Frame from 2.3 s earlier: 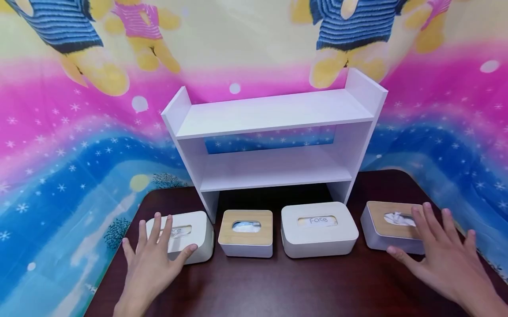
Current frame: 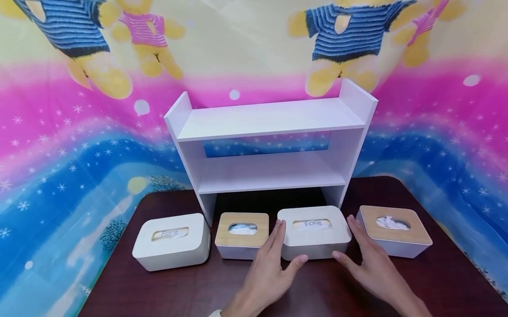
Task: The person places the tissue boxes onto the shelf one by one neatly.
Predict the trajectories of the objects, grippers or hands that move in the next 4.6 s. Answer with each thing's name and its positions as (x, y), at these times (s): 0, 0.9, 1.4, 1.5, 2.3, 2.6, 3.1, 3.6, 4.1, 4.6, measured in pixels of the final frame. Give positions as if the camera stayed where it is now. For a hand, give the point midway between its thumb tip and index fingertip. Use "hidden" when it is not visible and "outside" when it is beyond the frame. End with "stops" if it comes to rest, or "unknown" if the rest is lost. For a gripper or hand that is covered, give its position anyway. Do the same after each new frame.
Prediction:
white tissue box: (314, 232) (314, 231) (314, 232) (313, 232) (318, 233) (319, 229) (315, 219) (314, 208) (307, 188) (304, 174)
left hand: (298, 238) (291, 240) (286, 240) (285, 239) (290, 238) (289, 233) (286, 225) (281, 215) (274, 194) (272, 181)
right hand: (343, 233) (345, 235) (344, 234) (345, 234) (351, 236) (354, 232) (352, 221) (350, 209) (344, 189) (342, 173)

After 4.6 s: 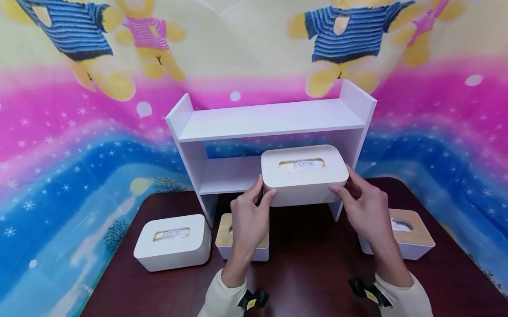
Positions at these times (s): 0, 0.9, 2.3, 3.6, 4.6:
white tissue box: (304, 174) (306, 164) stops
left hand: (271, 181) (277, 168) (260, 182) (227, 235) (229, 239)
right hand: (342, 173) (345, 161) (321, 179) (271, 238) (267, 240)

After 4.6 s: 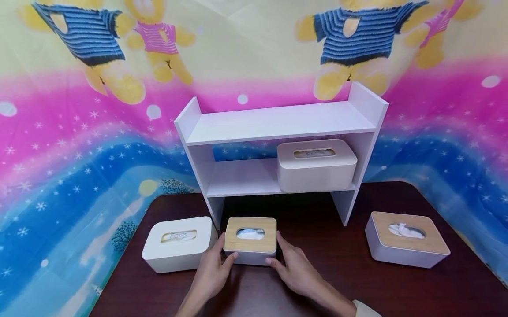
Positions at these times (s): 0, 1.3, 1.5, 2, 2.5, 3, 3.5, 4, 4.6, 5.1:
small wood-lidded tissue box: (251, 240) (246, 218) (243, 211) (241, 192) (239, 179) (238, 172) (237, 170) stops
left hand: (235, 243) (224, 220) (221, 212) (217, 195) (214, 180) (215, 172) (214, 170) (215, 169) (210, 188) (189, 213)
right hand: (274, 245) (276, 215) (273, 208) (270, 189) (266, 175) (262, 168) (260, 166) (261, 164) (261, 192) (248, 223)

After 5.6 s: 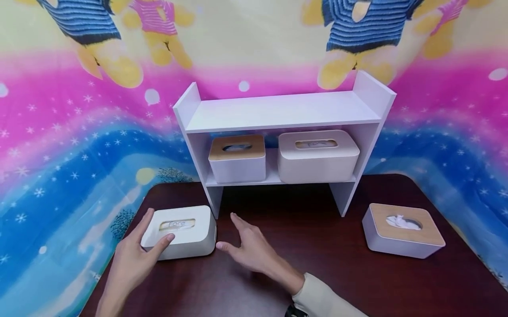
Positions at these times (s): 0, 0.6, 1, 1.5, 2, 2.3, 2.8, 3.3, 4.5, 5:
white tissue box: (179, 232) (179, 232) (177, 233) (180, 234) (188, 234) (197, 234) (216, 233) (232, 230) (243, 208) (242, 195)
left hand: (163, 220) (150, 232) (153, 237) (162, 238) (164, 240) (170, 241) (187, 238) (198, 232) (205, 210) (202, 195)
right hand: (226, 228) (212, 231) (207, 232) (210, 231) (219, 230) (229, 229) (250, 229) (266, 227) (279, 204) (282, 188)

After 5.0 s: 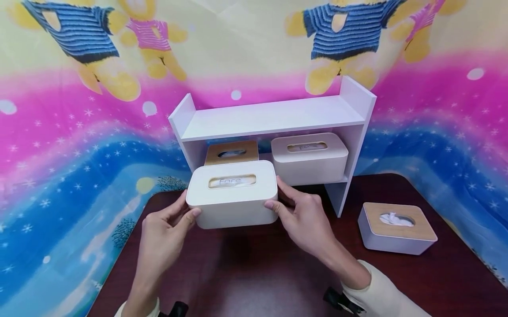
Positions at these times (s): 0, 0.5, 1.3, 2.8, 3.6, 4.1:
white tissue box: (233, 194) (232, 178) (227, 158) (222, 105) stops
left hand: (196, 198) (194, 180) (184, 155) (183, 97) (187, 96) (180, 112)
right hand: (273, 189) (272, 173) (269, 146) (260, 87) (260, 86) (267, 109)

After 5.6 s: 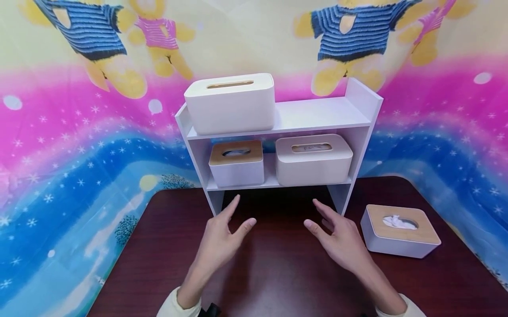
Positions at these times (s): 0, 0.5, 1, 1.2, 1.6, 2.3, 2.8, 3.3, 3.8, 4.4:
wood-lidded tissue box: (400, 231) (400, 231) (400, 231) (400, 231) (400, 231) (400, 231) (396, 224) (393, 227) (387, 229) (372, 221)
left hand: (249, 207) (281, 213) (311, 217) (324, 217) (343, 222) (373, 231) (376, 230) (379, 232) (372, 232) (360, 227)
right hand: (313, 210) (345, 213) (388, 217) (411, 217) (434, 224) (432, 233) (432, 233) (432, 239) (427, 238) (412, 230)

